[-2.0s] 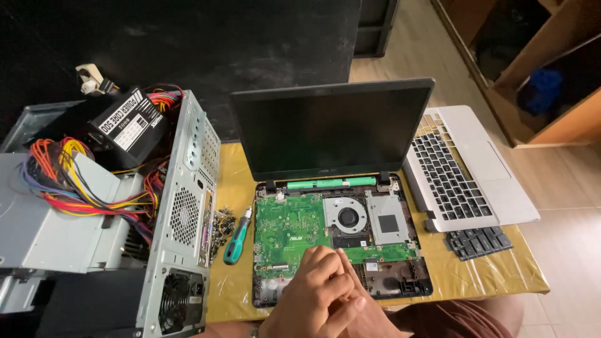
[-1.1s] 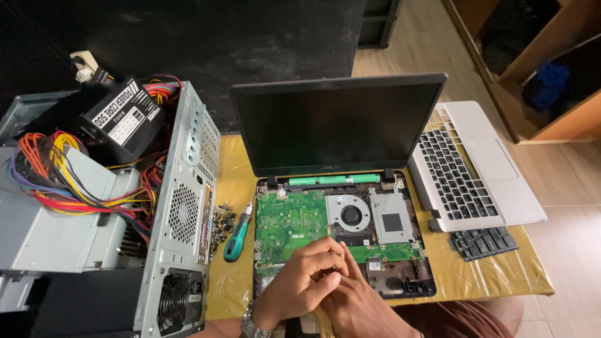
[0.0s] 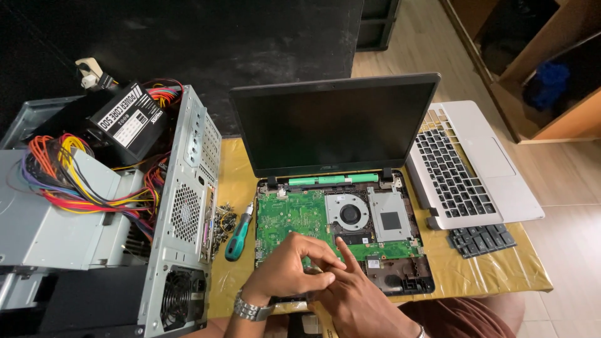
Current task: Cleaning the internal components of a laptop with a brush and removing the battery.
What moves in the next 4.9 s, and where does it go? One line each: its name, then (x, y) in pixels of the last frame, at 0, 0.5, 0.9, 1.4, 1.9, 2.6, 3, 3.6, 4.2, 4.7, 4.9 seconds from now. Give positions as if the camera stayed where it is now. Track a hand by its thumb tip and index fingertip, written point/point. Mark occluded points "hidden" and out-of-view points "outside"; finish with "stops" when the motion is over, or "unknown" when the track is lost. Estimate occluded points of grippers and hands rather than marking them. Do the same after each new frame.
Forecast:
wooden paintbrush with red-tipped handle: (323, 317) (322, 317) (323, 317) (321, 318) (322, 318) (321, 319) (322, 320) (327, 310) (276, 275) (260, 194) (275, 253)
left hand: (332, 275)/(346, 272) (326, 271)/(346, 271) (323, 271)/(345, 271) (337, 274)/(345, 273) (329, 271)/(344, 273) (329, 271)/(343, 273) (325, 272)/(344, 274) (289, 257)/(306, 240) (288, 306)/(239, 257) (286, 301)/(230, 249) (298, 300)/(238, 248)
right hand: (314, 296)/(307, 290) (315, 294)/(323, 300) (316, 293)/(318, 297) (316, 295)/(321, 299) (313, 295)/(319, 299) (316, 294)/(328, 304) (314, 296)/(315, 298) (309, 304)/(309, 292) (281, 286)/(260, 291) (268, 192)/(236, 197) (278, 256)/(265, 260)

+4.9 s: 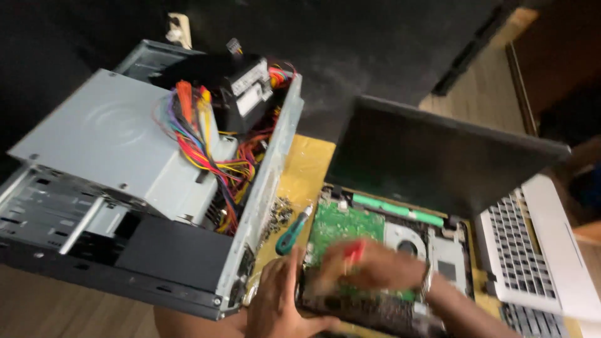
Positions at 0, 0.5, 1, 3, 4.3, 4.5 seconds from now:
wooden paintbrush with red-tipped handle: (338, 268) (390, 259) (459, 275) outside (392, 219) (344, 205)
left hand: (340, 321)/(299, 250) (343, 322)/(321, 254) (346, 326)/(323, 255) (377, 334)/(358, 266) stops
right hand: (340, 272)/(327, 272) (398, 260)/(396, 273) (444, 282)/(424, 273) outside (411, 232)/(392, 217) (349, 209)/(344, 198)

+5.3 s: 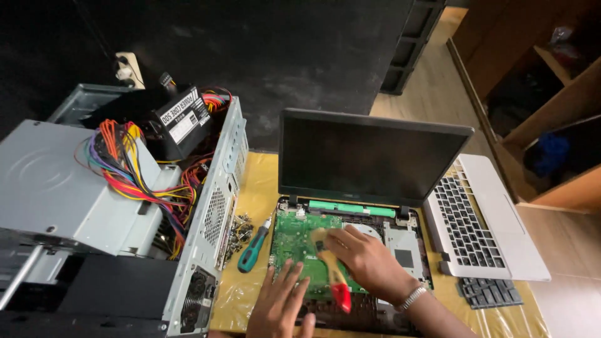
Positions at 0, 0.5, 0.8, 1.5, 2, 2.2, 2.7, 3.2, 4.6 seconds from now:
wooden paintbrush with red-tipped handle: (332, 266) (351, 271) (344, 269) (344, 271) (345, 271) (345, 271) (347, 271) stops
long green laptop battery pack: (352, 208) (352, 208) (352, 208) (353, 209) (354, 208) (354, 209) (359, 206) (360, 204) (286, 261)
left hand: (315, 310)/(308, 276) (317, 228)/(308, 217) (323, 215)/(310, 213) (314, 212)/(312, 209) (316, 211)/(313, 208) (316, 211)/(313, 207) (319, 204)/(316, 200) (328, 205)/(323, 196) (247, 285)/(241, 274)
right hand: (333, 253)/(323, 243) (379, 235)/(374, 228) (388, 221)/(395, 218) (387, 219)/(396, 215) (391, 215)/(399, 213) (392, 215)/(399, 212) (398, 216)/(403, 214) (396, 219)/(401, 215) (373, 310)/(372, 292)

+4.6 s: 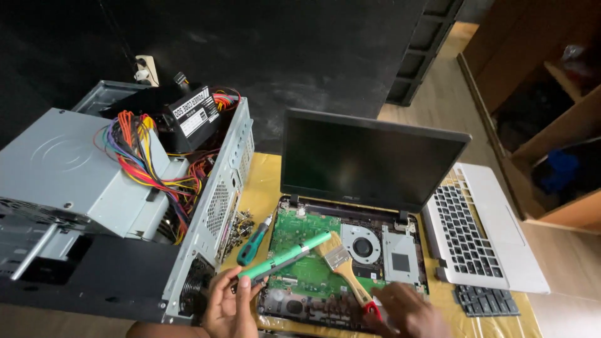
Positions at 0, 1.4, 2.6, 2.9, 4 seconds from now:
wooden paintbrush with red-tipped handle: (346, 269) (329, 209) (368, 234) (357, 268) hidden
long green laptop battery pack: (284, 258) (279, 259) (294, 272) (292, 274) (301, 273)
left hand: (245, 279)/(240, 269) (255, 281)/(260, 269) (285, 294)/(281, 293) (288, 291)/(280, 272) (285, 295)/(285, 267)
right hand: (368, 313)/(369, 294) (329, 213)/(328, 213) (363, 235)/(358, 231) (354, 265)/(348, 260) (291, 334)/(277, 316)

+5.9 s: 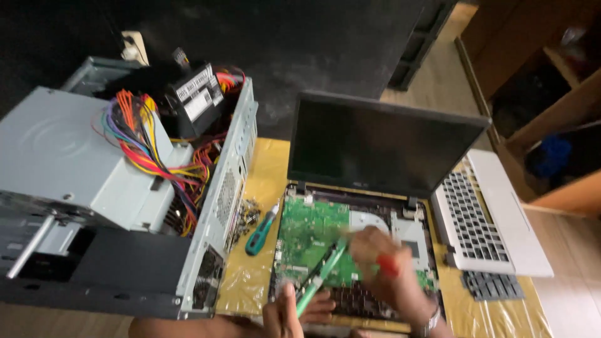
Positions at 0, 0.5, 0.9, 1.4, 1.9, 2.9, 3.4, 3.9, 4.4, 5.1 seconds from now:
wooden paintbrush with red-tipped handle: (371, 252) (348, 310) (350, 275) (365, 268) (353, 266) (342, 302) (364, 231) (350, 288) (357, 258) (343, 272)
long green laptop battery pack: (319, 275) (329, 253) (327, 260) (329, 267) (325, 263) (323, 253) (320, 267) (324, 251) (320, 257) (320, 258)
left hand: (296, 289)/(298, 295) (293, 275)/(290, 291) (288, 276)/(316, 294) (303, 278)/(323, 310) (295, 272)/(316, 283) (302, 305)/(293, 276) (312, 308)/(305, 318) (298, 294)/(312, 306) (296, 288)/(313, 315) (312, 304)/(311, 316)
right hand: (350, 257)/(345, 240) (325, 313)/(313, 302) (364, 284)/(351, 260) (343, 261)/(351, 266) (346, 275)/(338, 273) (322, 299)/(321, 301) (354, 238)/(349, 245) (344, 283)/(326, 282) (346, 274)/(338, 270) (358, 272)/(327, 270)

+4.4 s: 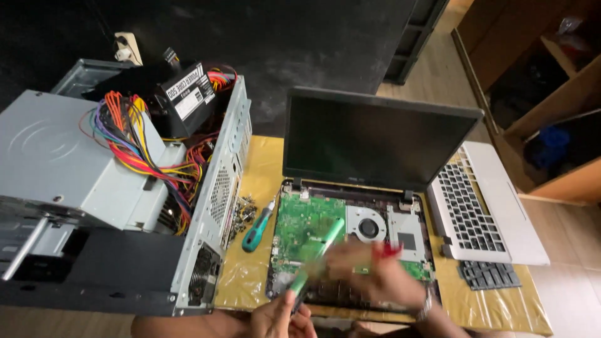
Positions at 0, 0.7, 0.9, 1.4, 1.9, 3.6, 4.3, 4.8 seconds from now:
wooden paintbrush with red-tipped handle: (349, 259) (335, 274) (334, 301) (339, 283) (349, 226) (372, 303) (392, 269) (345, 314)
long green laptop battery pack: (316, 260) (316, 261) (322, 261) (322, 261) (308, 270) (346, 276) (341, 286) (351, 276)
left hand: (291, 291)/(309, 318) (309, 307)/(308, 319) (314, 322)/(311, 311) (308, 323)/(316, 311) (299, 302)/(288, 275) (314, 304)/(319, 313) (317, 316)/(317, 296) outside/(309, 291)
right hand: (338, 276)/(330, 272) (349, 273)/(319, 272) (316, 289)/(316, 288) (341, 270)/(315, 279) (333, 239)/(328, 249) (350, 295)/(356, 293) (381, 271)/(379, 259) (355, 312)/(343, 300)

